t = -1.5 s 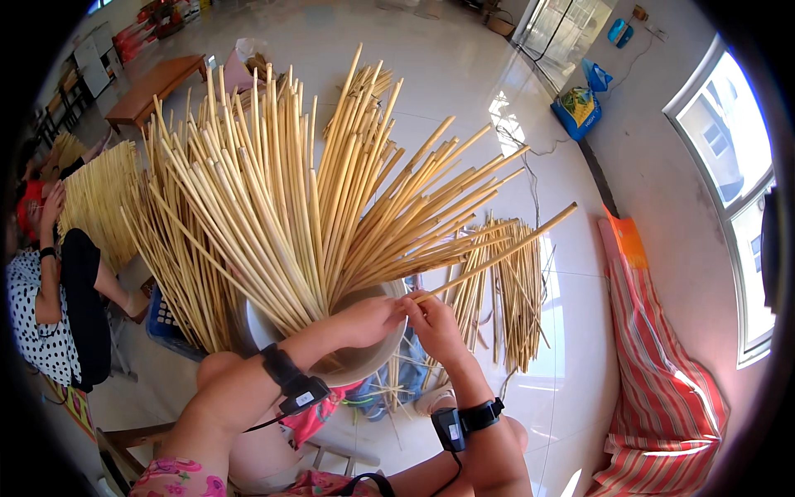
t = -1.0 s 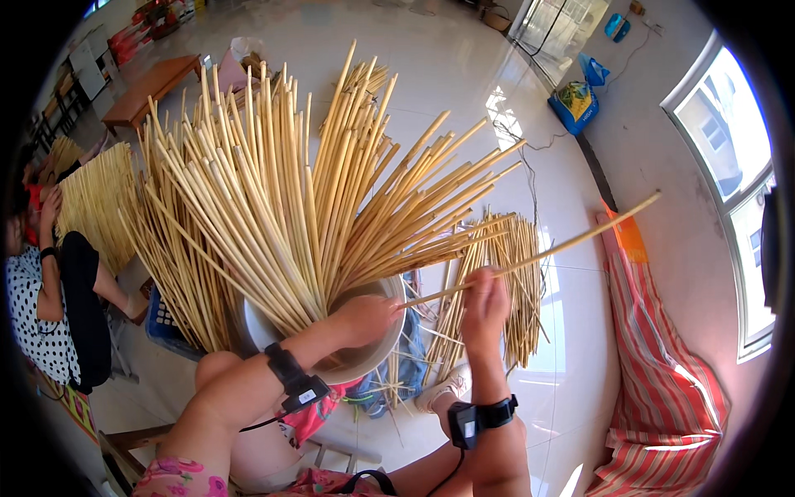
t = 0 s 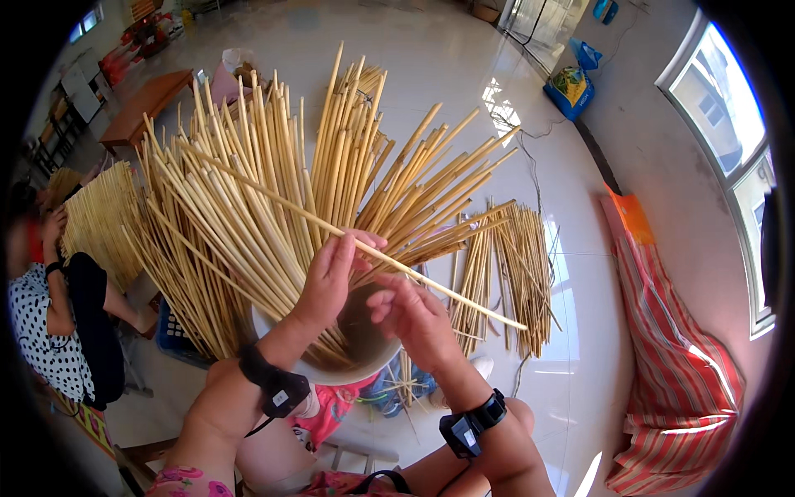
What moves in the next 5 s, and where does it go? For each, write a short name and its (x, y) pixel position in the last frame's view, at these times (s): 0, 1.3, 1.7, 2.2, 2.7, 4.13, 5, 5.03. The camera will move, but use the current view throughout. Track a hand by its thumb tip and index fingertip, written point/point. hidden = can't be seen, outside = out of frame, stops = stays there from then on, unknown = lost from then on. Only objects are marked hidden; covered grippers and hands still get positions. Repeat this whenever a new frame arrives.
long straw-colored reed stalk: (354, 241) (284, 142) (296, 132) (300, 138) (316, 134) (512, 261) (551, 218) (552, 222)
left hand: (346, 234)/(372, 245) (293, 200)/(288, 214) (301, 203)/(299, 214) (300, 208)/(298, 217) (315, 210)/(309, 223) (376, 308)/(370, 296) (422, 290)/(425, 302) (420, 292)/(419, 306)
right hand: (404, 282)/(377, 286) (378, 307)/(382, 307) (382, 314)/(381, 302) (364, 315)/(365, 301) (381, 332)/(378, 324) (415, 303)/(413, 296) (451, 267)/(440, 275) (467, 263)/(452, 272)

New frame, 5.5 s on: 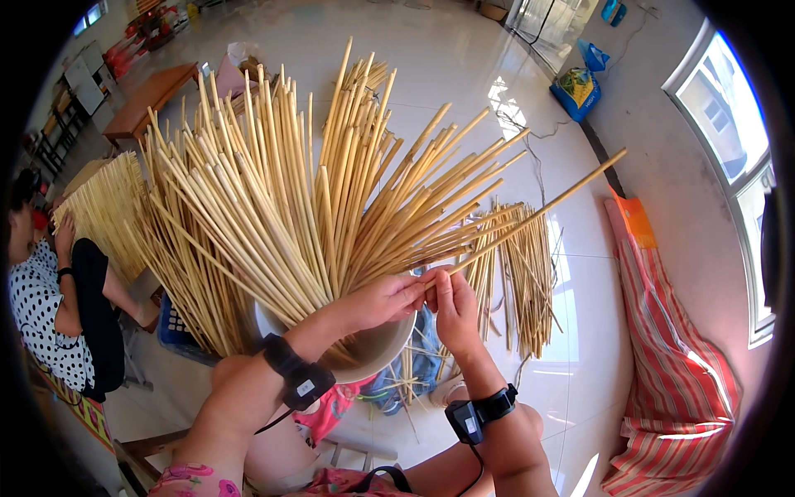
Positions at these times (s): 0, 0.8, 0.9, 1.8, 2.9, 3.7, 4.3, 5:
long straw-colored reed stalk: (527, 221) (521, 228) (519, 232) (545, 252) (534, 253) (527, 234) (551, 272) (549, 271)
left hand: (423, 289)/(430, 302) (412, 290)/(413, 301) (413, 290)/(417, 300) (414, 311)/(404, 326) (386, 322)/(379, 323) (422, 292)/(418, 284) (403, 309)/(396, 307) (402, 316)/(415, 288)
right hand: (442, 272)/(427, 282) (447, 268)/(432, 277) (456, 263)/(440, 271) (528, 252)/(513, 266) (462, 278)/(461, 275) (432, 275)/(436, 272) (582, 258)/(558, 268) (579, 261)/(557, 271)

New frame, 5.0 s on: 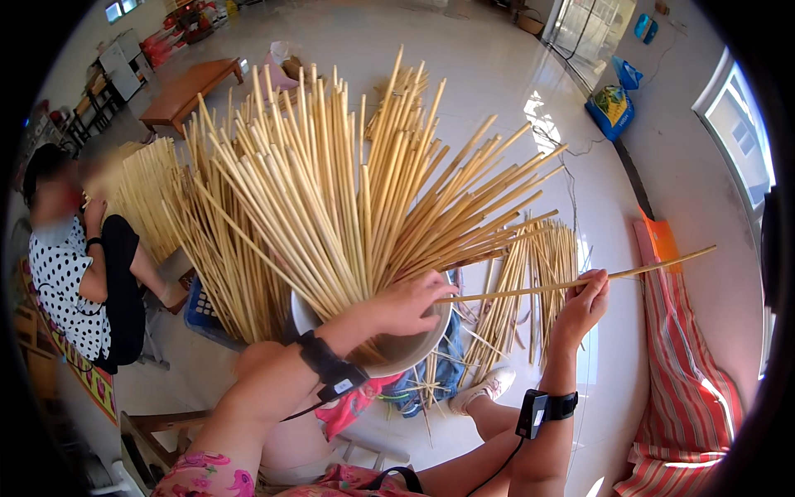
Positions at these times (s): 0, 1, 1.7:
long straw-colored reed stalk: (579, 282) (98, 179) hidden
left hand: (436, 316)/(450, 290) (160, 228)/(169, 226) (246, 257)/(247, 260)
right hand: (607, 273)/(586, 282) (572, 259)/(548, 255) (551, 253)/(526, 256)

